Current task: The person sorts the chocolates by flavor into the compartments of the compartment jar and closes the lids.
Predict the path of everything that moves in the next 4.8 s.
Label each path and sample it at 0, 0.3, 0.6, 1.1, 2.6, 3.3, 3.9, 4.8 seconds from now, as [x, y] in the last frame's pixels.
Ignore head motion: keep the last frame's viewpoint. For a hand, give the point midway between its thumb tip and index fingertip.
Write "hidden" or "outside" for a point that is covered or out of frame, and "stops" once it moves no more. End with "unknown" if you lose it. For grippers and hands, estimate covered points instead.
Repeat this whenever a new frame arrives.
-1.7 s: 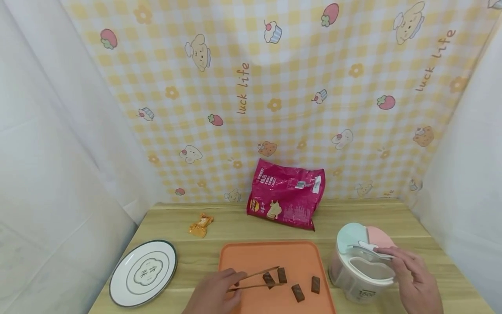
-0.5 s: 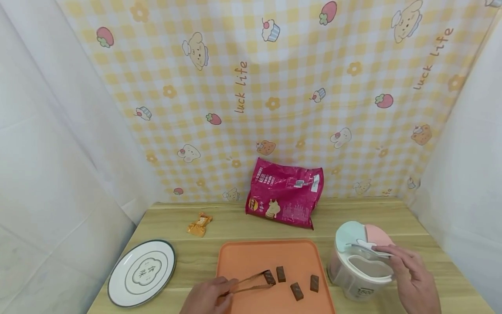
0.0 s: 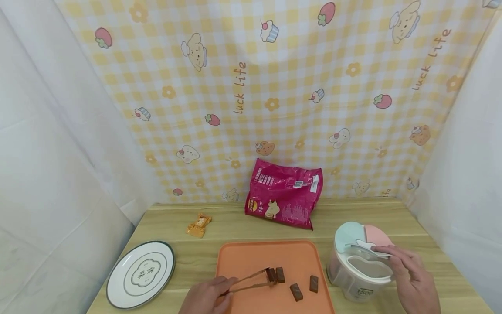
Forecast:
metal tongs: [247, 281] [253, 277] [273, 277] [311, 276] [334, 272] [336, 276] [335, 278] [264, 277]
brown chocolate piece: [271, 275] [277, 271] [301, 270] [344, 271] [368, 266] [370, 270] hidden hidden
left hand: [233, 291] [236, 287] [255, 286] [293, 284] [316, 279] [315, 284] [314, 286] [253, 286]

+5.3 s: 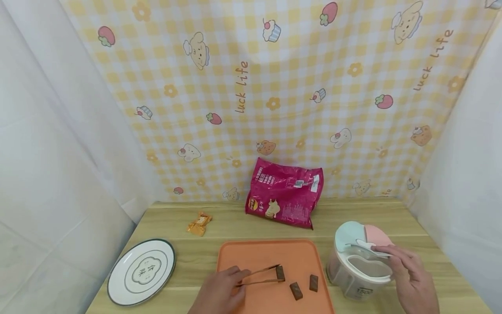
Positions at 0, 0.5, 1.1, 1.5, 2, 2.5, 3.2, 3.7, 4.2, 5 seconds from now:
metal tongs: [258, 277] [260, 277] [270, 275] [289, 278] [329, 279] [334, 272] [339, 275] [337, 277] [298, 280] [271, 291]
brown chocolate piece: [280, 273] [280, 274] [295, 272] [317, 275] [355, 273] [359, 264] [362, 271] hidden hidden hidden
left hand: [246, 284] [246, 284] [253, 284] [272, 286] [308, 288] [316, 285] [320, 289] [317, 289] [286, 290] [257, 296]

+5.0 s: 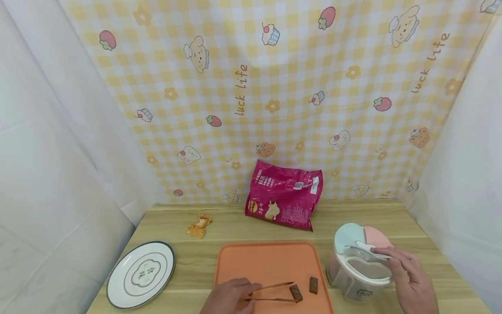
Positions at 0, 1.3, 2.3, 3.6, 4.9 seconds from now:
metal tongs: [271, 293] [280, 281] [331, 275] [334, 276] [291, 285]
brown chocolate piece: [296, 293] [309, 277] [360, 266] hidden hidden
left hand: [257, 298] [265, 289] [314, 287] [317, 287] [280, 290]

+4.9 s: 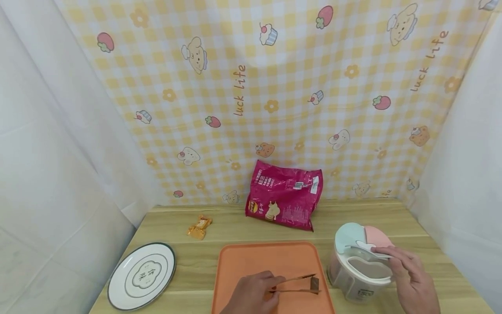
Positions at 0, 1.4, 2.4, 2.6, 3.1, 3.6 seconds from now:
metal tongs: [292, 285] [303, 285] [322, 286] [328, 280] [328, 262] [329, 270]
brown chocolate piece: [315, 285] [330, 284] [355, 280] [358, 277] [360, 271] hidden
left hand: [281, 290] [288, 292] [308, 292] [311, 289] [312, 273] [310, 279]

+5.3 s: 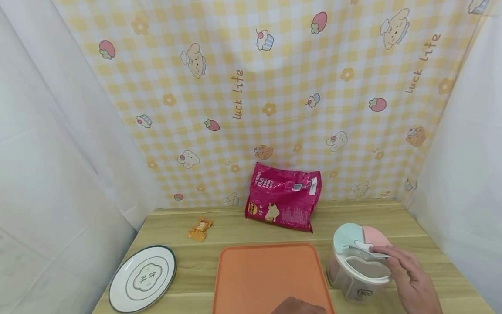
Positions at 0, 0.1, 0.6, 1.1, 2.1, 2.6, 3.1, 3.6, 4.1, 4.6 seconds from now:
metal tongs: hidden hidden hidden [323, 282] [330, 271] [294, 282] [252, 280] [214, 281] [206, 279] [208, 275]
pale blue-gray jar lid flap: [364, 253] [364, 253] [364, 253] [364, 253] [365, 252] [365, 254] [364, 264] stops
left hand: outside outside outside [310, 287] [313, 279] [282, 288] [239, 289] [202, 292] [193, 289] [194, 288]
right hand: [380, 254] [381, 254] [381, 254] [380, 255] [381, 254] [384, 254] [376, 263] [376, 261] [375, 262] [374, 266]

